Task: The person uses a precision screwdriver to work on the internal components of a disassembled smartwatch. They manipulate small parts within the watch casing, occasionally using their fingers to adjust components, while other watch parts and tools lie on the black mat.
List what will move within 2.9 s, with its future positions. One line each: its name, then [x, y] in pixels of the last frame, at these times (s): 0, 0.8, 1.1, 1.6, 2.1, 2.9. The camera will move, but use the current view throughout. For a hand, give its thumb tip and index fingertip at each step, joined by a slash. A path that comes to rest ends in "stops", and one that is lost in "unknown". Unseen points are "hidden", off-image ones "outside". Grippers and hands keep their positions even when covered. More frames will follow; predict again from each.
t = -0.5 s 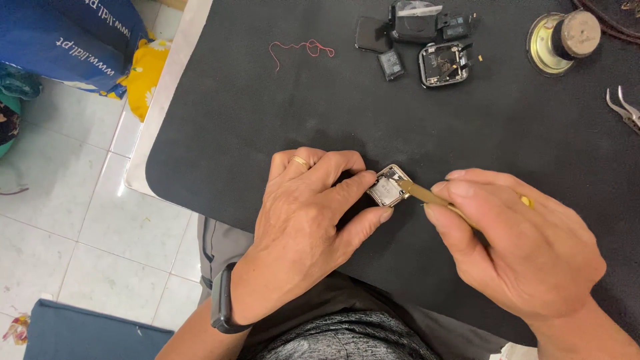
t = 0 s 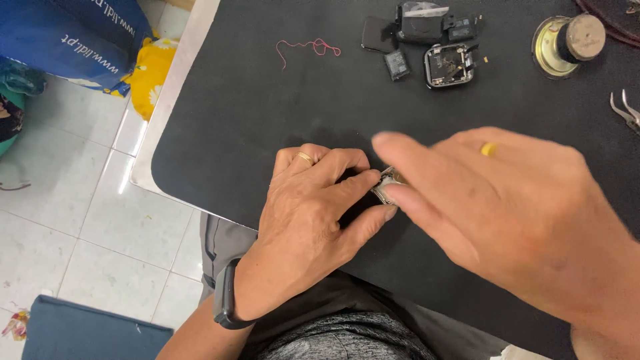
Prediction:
gold precision screwdriver: [446, 200] [448, 194] [498, 158] [471, 146] stops
open rose-gold smartwatch casing: [389, 185] [396, 184] [398, 185] stops
right hand: [392, 176]/[389, 148] [454, 198]/[453, 171] [491, 148]/[532, 85] [475, 134]/[486, 73] [469, 132]/[480, 76] [470, 134]/[483, 76]

